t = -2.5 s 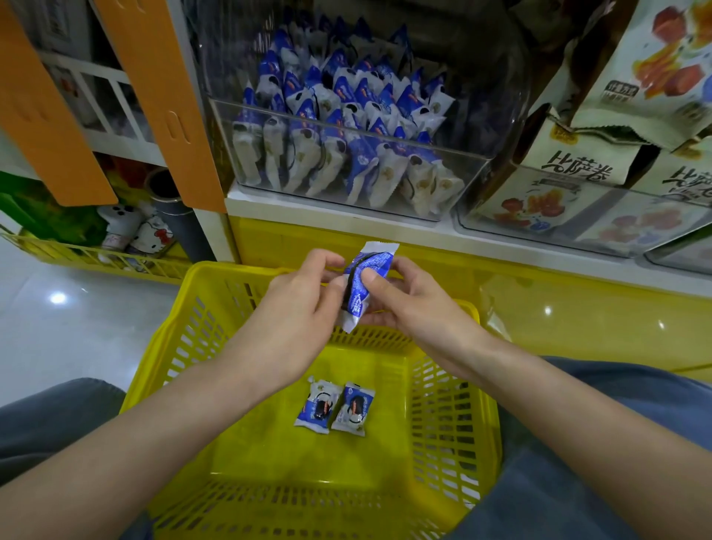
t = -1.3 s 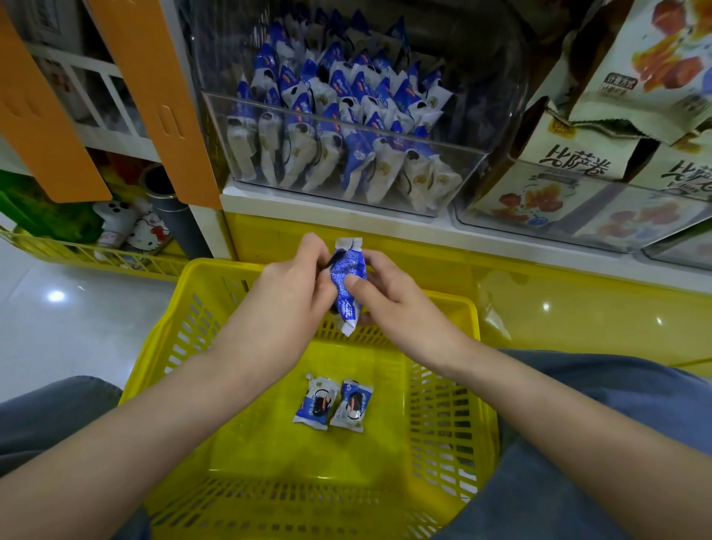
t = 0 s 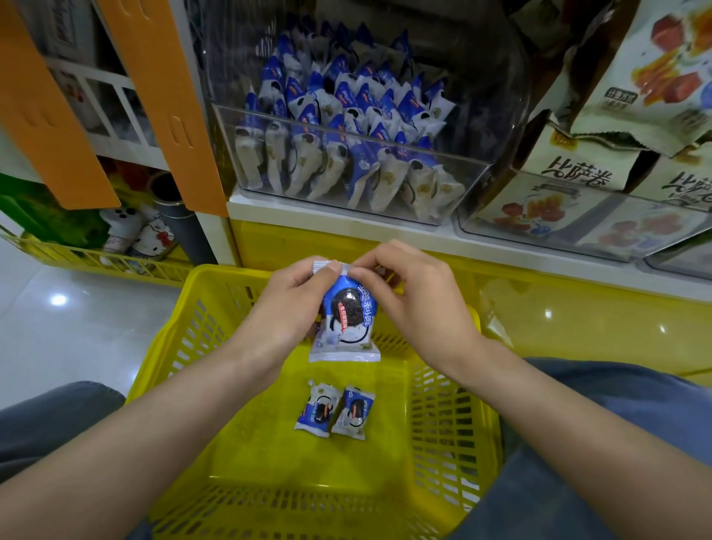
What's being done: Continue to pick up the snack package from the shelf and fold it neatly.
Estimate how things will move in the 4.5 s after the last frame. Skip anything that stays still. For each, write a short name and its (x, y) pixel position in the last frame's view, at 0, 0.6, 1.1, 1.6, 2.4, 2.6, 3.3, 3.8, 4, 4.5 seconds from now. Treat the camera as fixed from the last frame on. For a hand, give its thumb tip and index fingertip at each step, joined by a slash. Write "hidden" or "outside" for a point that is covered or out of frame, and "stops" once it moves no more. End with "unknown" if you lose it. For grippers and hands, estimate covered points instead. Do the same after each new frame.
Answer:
blue and white cookie packet: (346, 313) (336, 262) (321, 230) (273, 145) (260, 146) (271, 161) (302, 120) outside (320, 18) (317, 47)
blue and white cookie packet: hidden hidden hidden hidden (340, 19) (339, 9) (265, 170) (242, 162) (234, 157) (258, 168)
left hand: (338, 259)/(361, 283) (348, 267)/(340, 249) (331, 233)/(331, 216) (277, 143)/(275, 122) (254, 135)/(257, 132) (270, 158)/(270, 150) (280, 132)/(327, 136) (245, 133)/(251, 124) (239, 129)/(245, 120) (265, 140)/(263, 130)
right hand: (350, 265)/(348, 272) (349, 277)/(341, 264) (346, 266)/(338, 230) (328, 58)/(330, 33) outside/(354, 2) outside (315, 162)/(294, 161) outside/(340, 18) (314, 19)/(334, 43) (308, 52)/(335, 61)

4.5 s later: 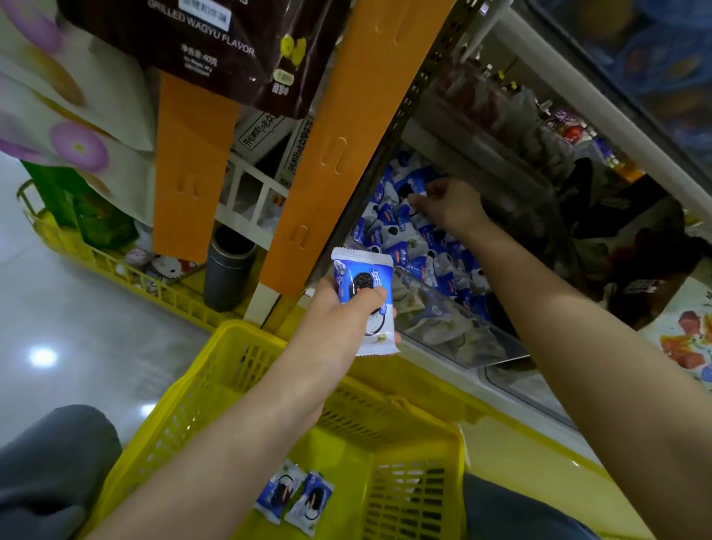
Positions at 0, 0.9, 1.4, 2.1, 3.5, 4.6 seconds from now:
blue and white cookie packet: (366, 301) (400, 365) (390, 419) (390, 381) (411, 413) (415, 397)
left hand: (385, 286)/(379, 269) (412, 354)/(416, 336) (400, 378)/(396, 385) (390, 383)/(385, 374) (386, 377)/(385, 391) (406, 406)/(416, 385)
right hand: (408, 191)/(422, 199) (463, 307)/(462, 295) (404, 372)/(401, 382) (417, 377)/(414, 374) (432, 392)/(438, 393) (419, 393)/(406, 380)

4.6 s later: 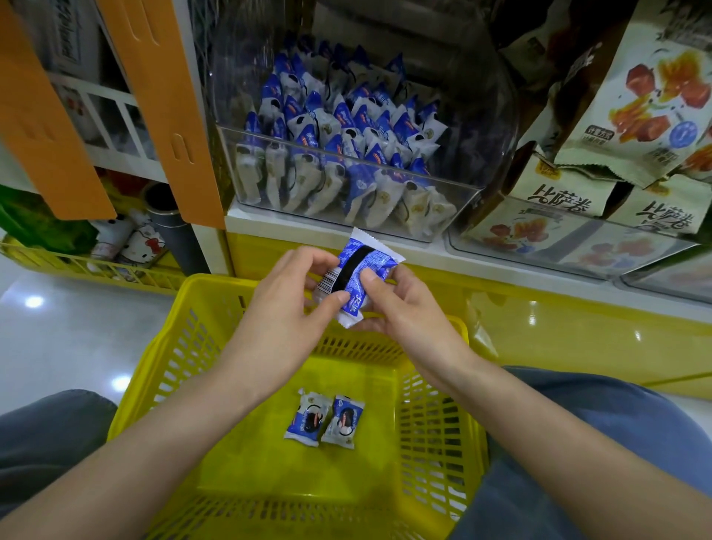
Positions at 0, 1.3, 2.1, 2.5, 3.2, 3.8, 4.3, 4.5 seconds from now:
blue and white cookie packet: (356, 276) (349, 305) (333, 333) (330, 221) (281, 166) (296, 206) (331, 227) (347, 224)
blue and white cookie packet: hidden hidden hidden hidden hidden (339, 31) (345, 275) (342, 281)
left hand: (348, 287)/(345, 260) (345, 273)/(359, 291) (332, 281)/(357, 290) (342, 216)/(334, 191) (293, 167)/(277, 144) (303, 195)/(296, 186) (338, 229)/(360, 226) (363, 254)/(368, 223)
right hand: (358, 271)/(349, 265) (324, 321)/(352, 270) (339, 295)/(346, 295) (360, 171)/(347, 170) (344, 90)/(364, 97) outside (349, 242)/(353, 238) (377, 222)/(359, 213)

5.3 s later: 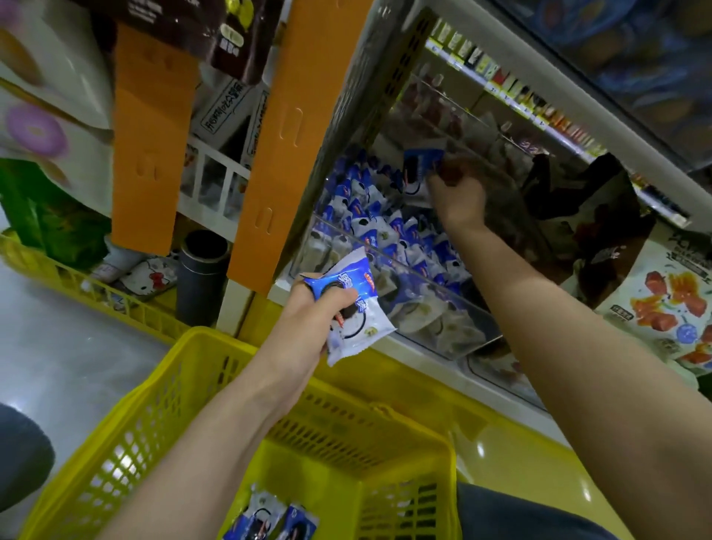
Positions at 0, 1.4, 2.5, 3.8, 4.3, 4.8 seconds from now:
blue and white cookie packet: (349, 305) (386, 341) (399, 333) (366, 352) (383, 354) (392, 359)
left hand: (349, 289)/(347, 288) (400, 312)/(391, 308) (404, 343)/(378, 309) (341, 320)/(370, 361) (389, 342)/(397, 327) (405, 374)/(395, 312)
right hand: (430, 170)/(431, 167) (424, 270)/(418, 255) (431, 328)/(426, 326) (388, 374)/(382, 368) (412, 353)/(408, 332) (404, 355)/(385, 350)

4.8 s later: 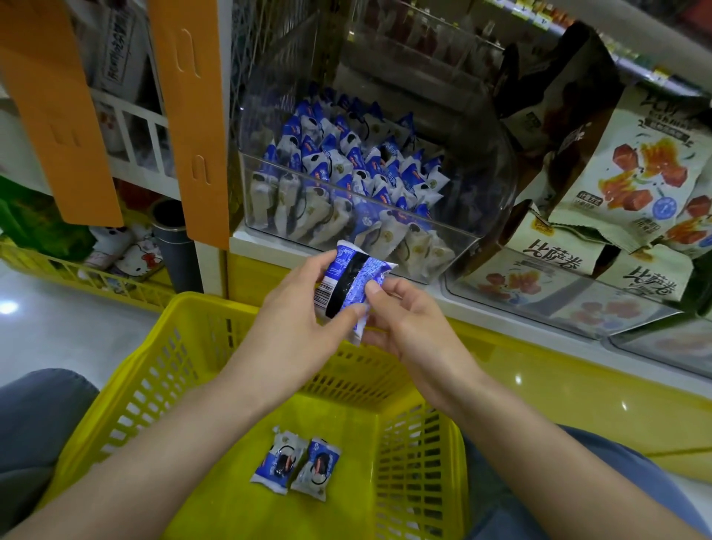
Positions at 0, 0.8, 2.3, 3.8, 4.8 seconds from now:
blue and white cookie packet: (350, 287) (344, 305) (340, 278) (317, 174) (332, 152)
left hand: (362, 299)/(347, 241) (328, 272)/(334, 274) (305, 241)/(328, 255) (322, 168)/(316, 157) (345, 185)/(353, 164)
right hand: (361, 282)/(347, 281) (330, 304)/(334, 283) (369, 269)/(354, 285) (379, 150)/(395, 150) (352, 162)/(341, 143)

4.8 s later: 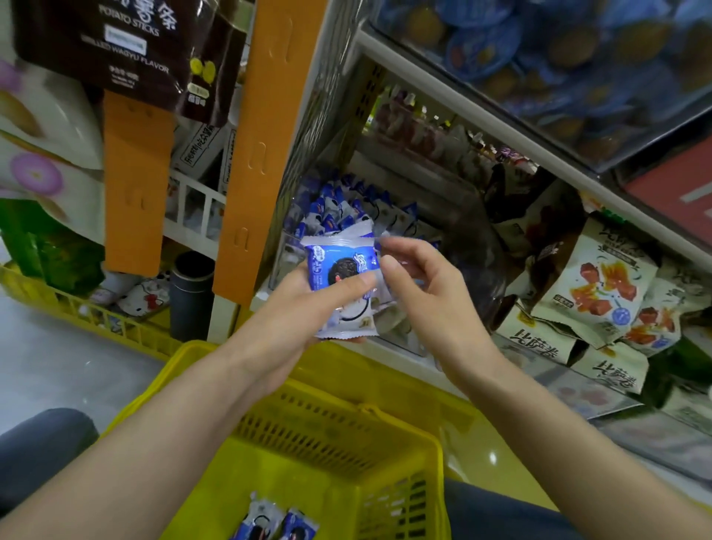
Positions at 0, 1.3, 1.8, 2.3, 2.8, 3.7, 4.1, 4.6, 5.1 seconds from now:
blue and white cookie packet: (367, 247) (391, 217) hidden hidden hidden hidden hidden hidden hidden
blue and white cookie packet: (343, 286) (334, 278) (342, 287) (346, 353) (337, 389) (340, 348) (357, 390) (364, 358) (349, 338)
left hand: (380, 279)/(381, 257) (344, 262)/(332, 251) (350, 269)/(344, 256) (359, 351)/(357, 327) (349, 332)/(341, 348) (328, 320)/(338, 324) (346, 342)/(359, 356) (346, 331)/(341, 342) (341, 318)/(349, 316)
right hand: (381, 255)/(373, 239) (380, 225)/(391, 232) (382, 207)/(385, 210) (364, 330)/(371, 306) (344, 346)/(344, 355) (344, 375)/(355, 344) (359, 344)/(363, 353) (382, 333)/(380, 335) (363, 359)/(358, 356)

